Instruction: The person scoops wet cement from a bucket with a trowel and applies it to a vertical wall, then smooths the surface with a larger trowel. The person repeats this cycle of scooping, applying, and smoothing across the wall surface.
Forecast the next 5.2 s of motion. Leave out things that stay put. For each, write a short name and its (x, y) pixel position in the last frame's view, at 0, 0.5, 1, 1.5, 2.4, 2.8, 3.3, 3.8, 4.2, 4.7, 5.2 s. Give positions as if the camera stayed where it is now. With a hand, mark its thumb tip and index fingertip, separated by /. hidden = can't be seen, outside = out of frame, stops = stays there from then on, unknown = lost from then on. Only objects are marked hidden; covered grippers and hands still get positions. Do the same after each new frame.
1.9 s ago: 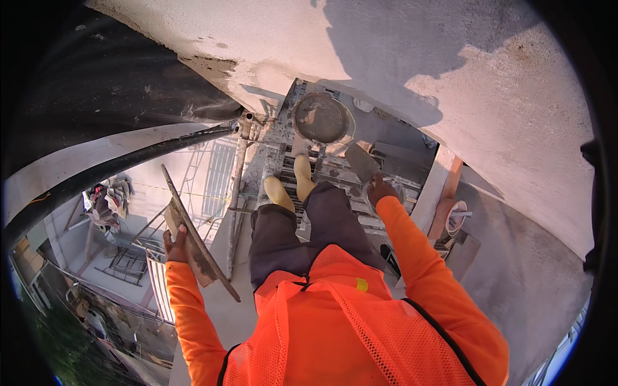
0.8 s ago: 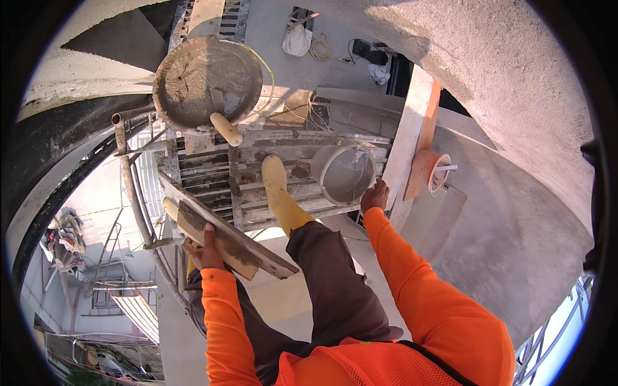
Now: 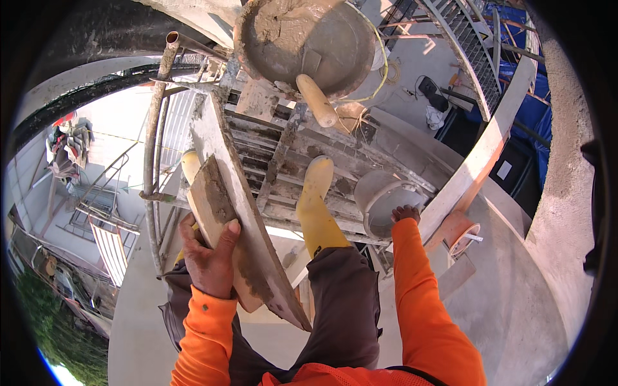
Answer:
large wooden plastering float: (241, 212) (249, 206) (248, 205) (251, 203) (244, 193) (239, 197) (236, 198) (235, 197) (238, 197) (243, 197) (246, 195)
metal trowel with wooden handle: (307, 85) (307, 85) (307, 85) (307, 85) (307, 85) (307, 85) (355, 66) (321, 65) (319, 44) (323, 41) (324, 33)
translucent plastic cup: (416, 211) (422, 225) (376, 135) (375, 131) (402, 227) (397, 225) (386, 219) stops
left hand: (236, 224)/(208, 209) (242, 212)/(211, 197) (245, 217)/(215, 202) (246, 216)/(216, 201) (248, 212)/(216, 207) (246, 216)/(215, 207) (240, 218)/(213, 210) (240, 216)/(212, 207) (241, 216)/(212, 204) (246, 217)/(219, 207) (249, 217)/(221, 205)
right hand: (409, 205)/(405, 205) (431, 248)/(430, 241) (404, 162)/(397, 153) (400, 124)/(396, 115) (409, 229)/(407, 232) (334, 99)/(342, 106) (358, 91)/(373, 78) (334, 101)/(341, 81) (330, 92)/(340, 76) (339, 87)/(348, 72) (340, 76)/(353, 68)

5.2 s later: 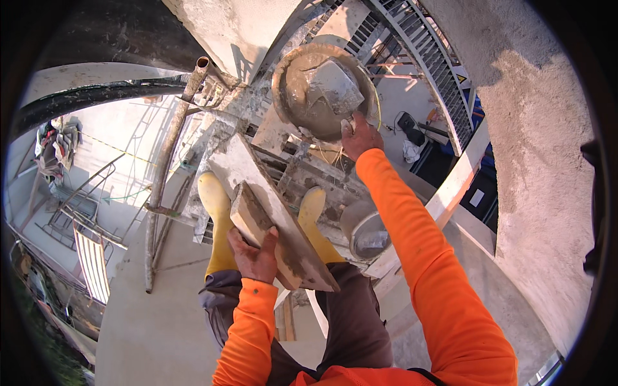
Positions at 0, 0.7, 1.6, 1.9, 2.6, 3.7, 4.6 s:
large wooden plastering float: (270, 214) (272, 216) (271, 216) (274, 216) (272, 215) (96, 358) (163, 348)
metal trowel with wooden handle: (338, 92) (355, 83) (308, 74) (327, 98) (322, 108) hidden (420, 160)
left hand: (274, 231)/(247, 221) (275, 230)/(249, 219) (275, 234)/(250, 222) (278, 232)/(252, 221) (278, 232)/(250, 218) (109, 371)/(100, 367) (168, 361)/(146, 356)
right hand: (344, 126)/(353, 120) (358, 111)/(364, 97) (334, 100)/(338, 89) (348, 118)/(353, 111) (331, 124)/(337, 115) unknown

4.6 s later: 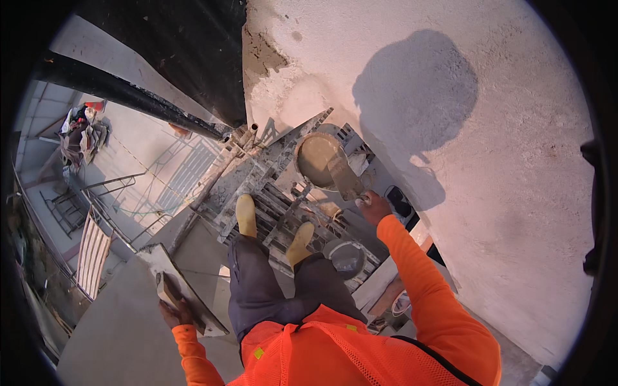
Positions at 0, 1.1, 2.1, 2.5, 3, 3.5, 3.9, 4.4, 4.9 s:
large wooden plastering float: (182, 291) (201, 302) (194, 300) (209, 330) (205, 329) (192, 288) (177, 271) (184, 285) (208, 328)
metal trowel with wooden handle: (348, 181) (332, 166) (333, 169) (329, 165) (319, 169) (345, 160) outside (371, 75) (326, 165)
left hand: (182, 301)/(161, 297) (206, 312)/(189, 307) (196, 309)/(180, 305) (210, 333)/(196, 333) (209, 336)/(191, 330) (193, 299)/(176, 293) (185, 286)/(168, 283) (189, 296)/(170, 288) (210, 334)/(196, 333)
right hand: (358, 200)/(364, 192) (346, 187)/(352, 175) (357, 191)/(359, 182) (333, 182)/(338, 174) (327, 189)/(331, 184) (369, 182)/(377, 170) outside (420, 132)/(419, 124) (336, 183)/(338, 176)

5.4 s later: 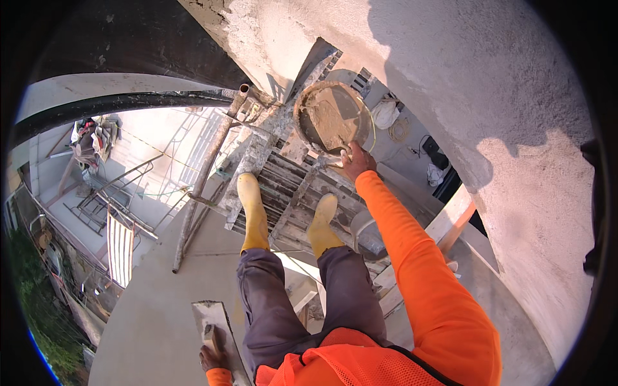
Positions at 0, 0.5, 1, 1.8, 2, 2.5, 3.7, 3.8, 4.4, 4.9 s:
large wooden plastering float: (216, 342) (188, 286) (176, 279) (230, 340) (234, 349) (220, 341) (240, 320) (247, 325) (240, 314) (198, 276)
metal trowel with wooden handle: (332, 125) (186, 29) hidden (349, 123) (330, 110) (333, 120) (354, 131) (352, 133) (334, 129) hidden
left hand: (221, 350)/(206, 347) (197, 302)/(180, 298) (189, 297)/(171, 293) (230, 349)/(218, 347) (238, 361)/(224, 358) (227, 352)/(208, 348) (242, 332)/(224, 325) (248, 336)/(230, 329) (249, 326)/(229, 321) (216, 299)/(196, 297)
right hand: (342, 154)/(350, 145) (439, 136)/(427, 18) unknown

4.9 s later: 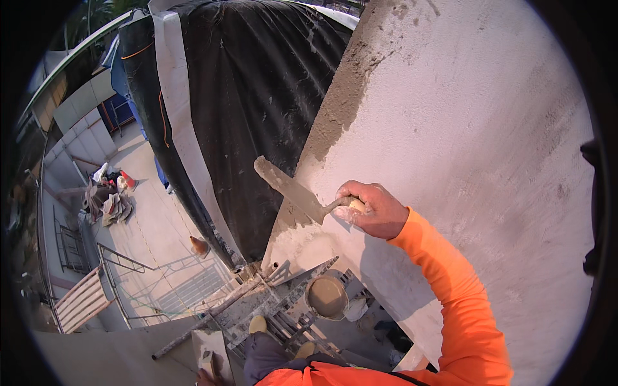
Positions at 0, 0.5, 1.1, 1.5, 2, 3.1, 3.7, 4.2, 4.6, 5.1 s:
large wooden plastering float: (212, 358) (199, 352) outside outside outside (223, 353) (209, 351) (198, 349) (206, 382) outside
metal trowel with wooden handle: (299, 195) (436, 56) (335, 308) (321, 299) (327, 303) (327, 262) outside (348, 230) (345, 313) (319, 299)
left hand: (219, 378)/(201, 372) (204, 371)/(189, 366) outside outside outside (228, 370)/(213, 362) (212, 335)/(197, 326) (197, 353)/(186, 347) outside/(193, 381) outside
right hand: (344, 213)/(344, 204) (453, 104)/(450, 107) (344, 320)/(345, 314) (324, 308)/(326, 305) (332, 317)/(337, 313) (349, 279)/(355, 268) (437, 10)/(439, 23) (374, 245)/(379, 240) (356, 325)/(360, 318) (323, 312)/(326, 306)

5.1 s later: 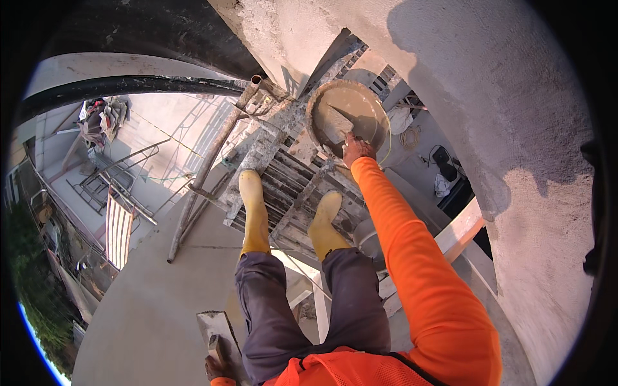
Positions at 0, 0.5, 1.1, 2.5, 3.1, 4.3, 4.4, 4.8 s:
large wooden plastering float: (221, 347) (211, 309) (174, 278) (21, 257) hidden hidden hidden hidden
metal trowel with wooden handle: (338, 125) (351, 127) hidden hidden hidden hidden hidden hidden
left hand: (227, 359)/(211, 357) (219, 331)/(202, 328) (183, 296)/(171, 295) (37, 292)/(22, 263) unknown
right hand: (347, 148)/(351, 137) (377, 172)/(391, 148) unknown

